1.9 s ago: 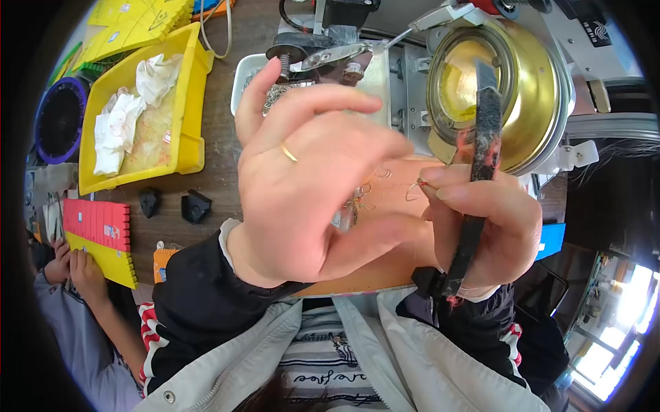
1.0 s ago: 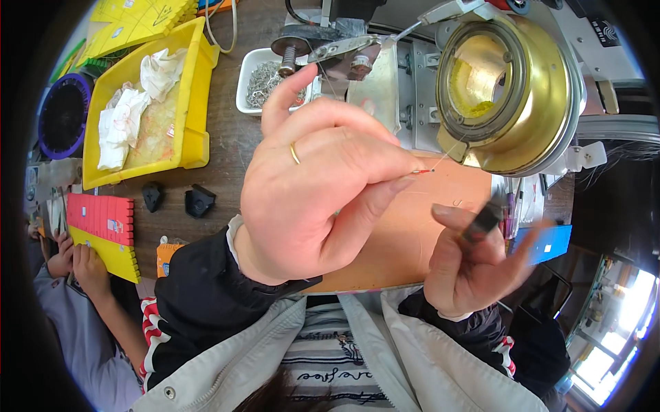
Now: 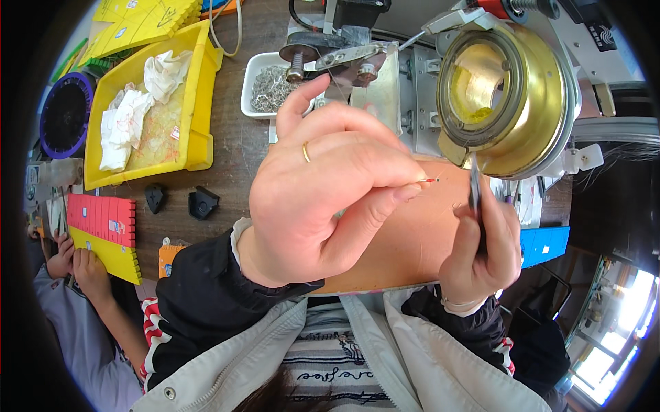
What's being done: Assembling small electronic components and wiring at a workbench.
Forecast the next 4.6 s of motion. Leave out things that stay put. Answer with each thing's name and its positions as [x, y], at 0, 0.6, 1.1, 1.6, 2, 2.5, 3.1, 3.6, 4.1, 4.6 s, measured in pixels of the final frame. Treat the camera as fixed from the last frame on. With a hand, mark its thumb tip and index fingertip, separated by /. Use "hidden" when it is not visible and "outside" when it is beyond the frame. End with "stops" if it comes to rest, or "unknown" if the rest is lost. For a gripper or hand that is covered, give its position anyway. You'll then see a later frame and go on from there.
dark utility knife: [476, 201] [431, 204] [453, 214] [430, 197] [458, 228] [481, 226] [513, 171] [507, 158] [501, 146] [503, 159]
small fishing hook with red binding: [428, 181] [428, 179] [424, 178] [425, 173] [423, 174] [426, 177] [428, 164] hidden hidden hidden
left hand: [388, 180]/[396, 181] [388, 178]/[396, 176] [390, 179]/[391, 181] [387, 180]/[390, 179] [386, 180]/[397, 178] [386, 175]/[403, 179] [372, 175]/[404, 159] [344, 109]/[365, 85] [330, 148]/[338, 142] [390, 188]/[412, 170]
right hand: [453, 210]/[475, 175] [417, 219]/[435, 184] [436, 225]/[455, 192] [418, 215]/[437, 180] [441, 236]/[454, 204] [445, 247]/[453, 194] [422, 174]/[436, 156] [443, 170]/[445, 163] [443, 161]/[441, 154] [442, 184]/[441, 171]

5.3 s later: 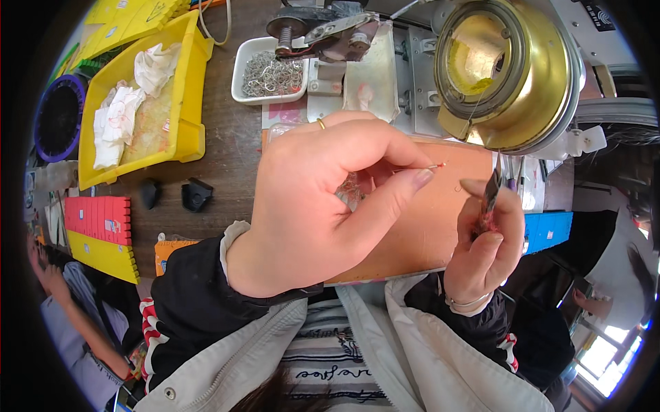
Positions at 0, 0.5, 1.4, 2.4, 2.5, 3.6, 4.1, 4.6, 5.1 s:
dark utility knife: [490, 204] [449, 197] [450, 199] [500, 203] [487, 213] [475, 197] stops
small fishing hook with red binding: [435, 167] [438, 169] [442, 176] [425, 166] [427, 167] hidden [198, 271] [386, 228] hidden
left hand: [401, 177]/[407, 170] [402, 173]/[408, 167] [401, 182]/[407, 178] [393, 171]/[404, 169] [390, 170]/[399, 168] [66, 250]/[69, 247] [175, 283]/[187, 272] [342, 252]/[347, 194] [278, 181]/[229, 68]
right hand: [480, 222]/[469, 190] [440, 213]/[452, 184] [440, 218]/[455, 187] [497, 213]/[506, 191] [487, 226]/[496, 203] [213, 180]/[212, 168] [253, 256]/[241, 220] [387, 235]/[402, 235] [489, 194]/[494, 191]

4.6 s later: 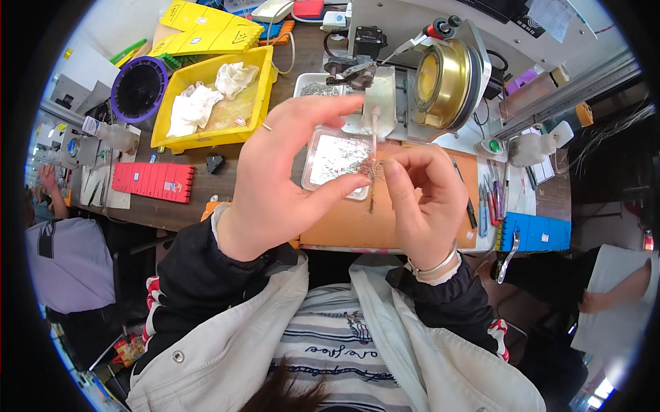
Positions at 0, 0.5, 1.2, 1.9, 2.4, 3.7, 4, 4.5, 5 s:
left hand: [354, 162]/[357, 120] [331, 116]/[327, 71] [351, 38]/[357, 13] [356, 47]/[361, 29] [365, 56]/[366, 43] [370, 64]/[372, 57] [371, 65]/[380, 56] [337, 114]/[325, 62] [340, 128]/[319, 66]
right hand: [380, 169]/[388, 167] [456, 165]/[457, 160] [385, 174]/[387, 141] [395, 86]/[388, 89] [393, 110]/[393, 111] [388, 78]/[383, 81] stops

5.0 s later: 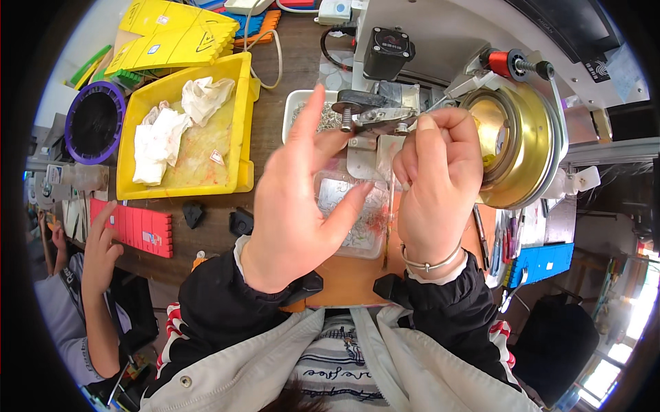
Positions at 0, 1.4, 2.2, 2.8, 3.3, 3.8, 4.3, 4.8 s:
left hand: [351, 184]/[321, 96] [339, 158]/[346, 135] [348, 104]/[357, 95] [317, 102]/[316, 105] [356, 71]/[375, 47] [383, 91]/[407, 71] [391, 103]/[405, 75] [427, 96]/[422, 88]
right hand: [425, 115]/[422, 122] [410, 165]/[392, 178] [397, 159]/[378, 170] [401, 160]/[391, 176] [416, 133]/[404, 139] [425, 127]/[406, 130] [410, 130]/[397, 136] [420, 119]/[403, 118]

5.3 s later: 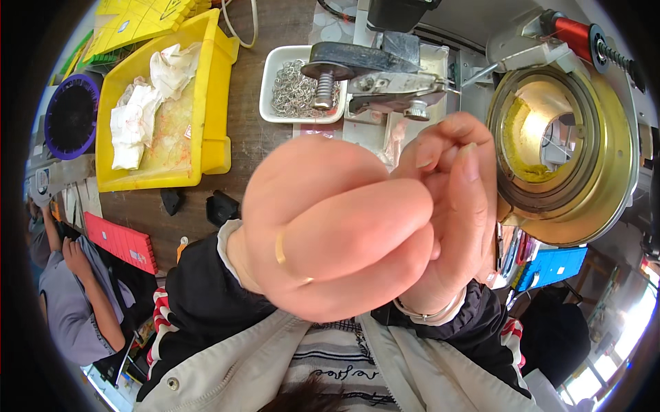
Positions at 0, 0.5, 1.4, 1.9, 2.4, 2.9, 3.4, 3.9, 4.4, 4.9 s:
long cotton-tipped swab stick: [386, 244] [386, 244] [386, 244] [386, 244] [386, 244] [386, 244] [386, 244] [386, 244] [386, 244] [393, 213]
left hand: [405, 238]/[408, 222] [390, 197]/[402, 182] [354, 86]/[381, 108] [324, 103]/[307, 32] [324, 125]/[317, 24] [381, 163]/[440, 156] [404, 178]/[442, 173] [409, 198]/[454, 192] [394, 155]/[426, 164] [405, 140]/[424, 153]
right hand: [473, 155]/[423, 121] [472, 103]/[438, 86] [456, 87]/[458, 93] [453, 92]/[461, 100] [464, 93]/[463, 97] [434, 197]/[424, 196] [453, 209]/[464, 203] [427, 217]/[438, 216] [440, 198]/[434, 183] [413, 236]/[397, 216]

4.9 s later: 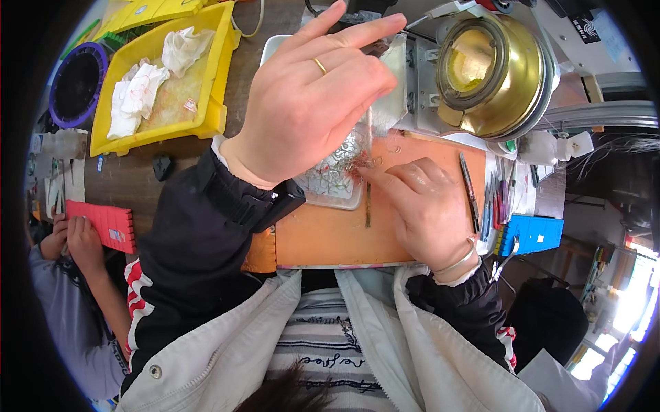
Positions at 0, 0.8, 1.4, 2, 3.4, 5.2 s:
long cotton-tipped swab stick: [369, 175] [418, 145] [401, 147] [441, 120] [396, 149] [396, 149]
left hand: [375, 79]/[389, 81] [374, 85]/[393, 87] [363, 94]/[383, 92] [366, 94]/[383, 90] [358, 97]/[374, 95] [341, 89]/[358, 91]
right hand: [390, 193]/[373, 171] [416, 167]/[421, 143] [410, 177]/[406, 152] [446, 189]/[445, 171] [482, 185]/[506, 158] [467, 178]/[491, 153]

